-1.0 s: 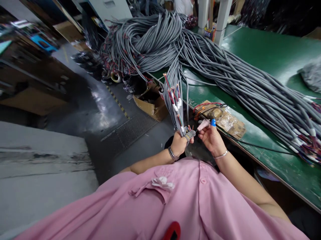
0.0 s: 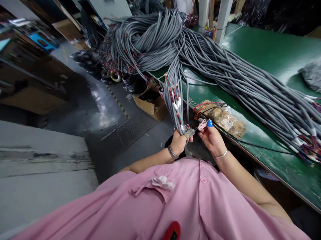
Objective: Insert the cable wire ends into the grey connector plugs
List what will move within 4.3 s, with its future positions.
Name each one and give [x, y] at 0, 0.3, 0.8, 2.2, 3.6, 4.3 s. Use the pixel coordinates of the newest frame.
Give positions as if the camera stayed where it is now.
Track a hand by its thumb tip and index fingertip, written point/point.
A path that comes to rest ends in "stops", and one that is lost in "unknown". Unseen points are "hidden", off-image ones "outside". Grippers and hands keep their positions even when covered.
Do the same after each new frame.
bunch of grey cables with coloured wire ends: [178, 113] [179, 113] [179, 112] [177, 118] [164, 115] [170, 123]
left hand: [195, 130]/[192, 134] [196, 130]/[193, 135] [196, 130]/[193, 135] [193, 136]/[190, 142] [180, 141]/[183, 139] [183, 152]/[185, 147]
right hand: [209, 121]/[204, 124] [209, 122]/[205, 125] [209, 122]/[205, 124] [205, 132]/[202, 135] [213, 147]/[209, 151] unknown

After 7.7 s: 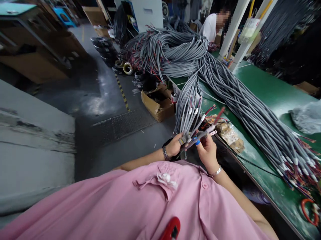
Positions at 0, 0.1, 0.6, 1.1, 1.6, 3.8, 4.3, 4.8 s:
bunch of grey cables with coloured wire ends: [191, 124] [187, 121] [187, 118] [158, 110] [187, 120] [212, 164] [216, 171] [203, 142]
left hand: [189, 136]/[190, 141] [188, 133]/[188, 142] [190, 130]/[189, 137] [151, 107]/[166, 118] [189, 142]/[186, 143] [201, 157]/[205, 155] [204, 164]/[208, 157] [201, 150]/[201, 149]
right hand: [196, 139]/[197, 137] [194, 140]/[194, 138] [191, 146]/[189, 142] [198, 148]/[192, 146] [183, 151]/[184, 153] unknown

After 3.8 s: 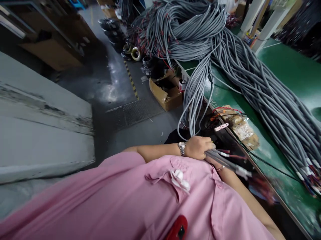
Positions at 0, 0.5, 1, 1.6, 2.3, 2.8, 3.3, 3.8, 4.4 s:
bunch of grey cables with coloured wire ends: [221, 160] [224, 168] [212, 136] [195, 118] [200, 122] [199, 117] [199, 118] [197, 113] [206, 113]
left hand: [209, 152]/[213, 150] [211, 159]/[216, 153] [209, 144]/[209, 143] [207, 139]/[201, 139] [209, 141]/[204, 143] [210, 136]/[205, 140] [209, 134]/[206, 140] [208, 133]/[203, 137] [212, 136]/[207, 138]

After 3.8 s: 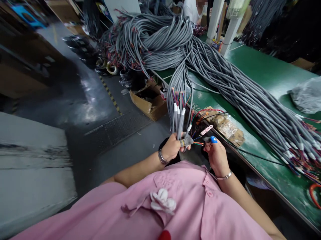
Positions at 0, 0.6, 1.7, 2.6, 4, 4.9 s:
bunch of grey cables with coloured wire ends: [179, 121] [188, 119] [192, 119] [189, 120] [186, 121] [187, 125]
left hand: [193, 140]/[189, 145] [198, 142]/[193, 145] [200, 141]/[195, 144] [199, 140]/[197, 144] [200, 139]/[197, 144] [198, 143]/[194, 147]
right hand: [212, 138]/[208, 144] [212, 128]/[205, 133] [218, 127]/[205, 132] [215, 125]/[206, 129] [217, 127]/[206, 130] [199, 140]/[200, 143]

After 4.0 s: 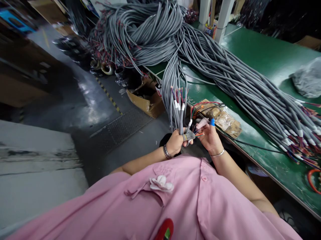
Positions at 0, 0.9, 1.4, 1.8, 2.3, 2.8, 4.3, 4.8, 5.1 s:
right hand: [211, 120]/[201, 123] [193, 135]/[196, 137] [194, 134]/[196, 136] [205, 128]/[199, 131] [210, 122]/[201, 128] [210, 119]/[202, 123] stops

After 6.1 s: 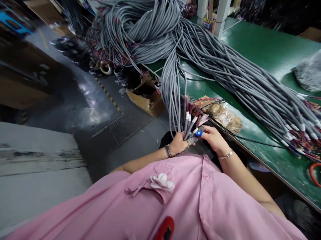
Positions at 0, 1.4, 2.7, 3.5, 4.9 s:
bunch of grey cables with coloured wire ends: [188, 125] [177, 119] [181, 120] [179, 118] [183, 117]
left hand: [198, 141]/[194, 142] [192, 133]/[192, 137] [194, 133]/[192, 138] [194, 132]/[191, 136] [197, 135]/[193, 139]
right hand: [197, 133]/[197, 134] [195, 131]/[196, 133] [195, 129]/[195, 132] [201, 129]/[199, 132] [211, 117]/[203, 121]

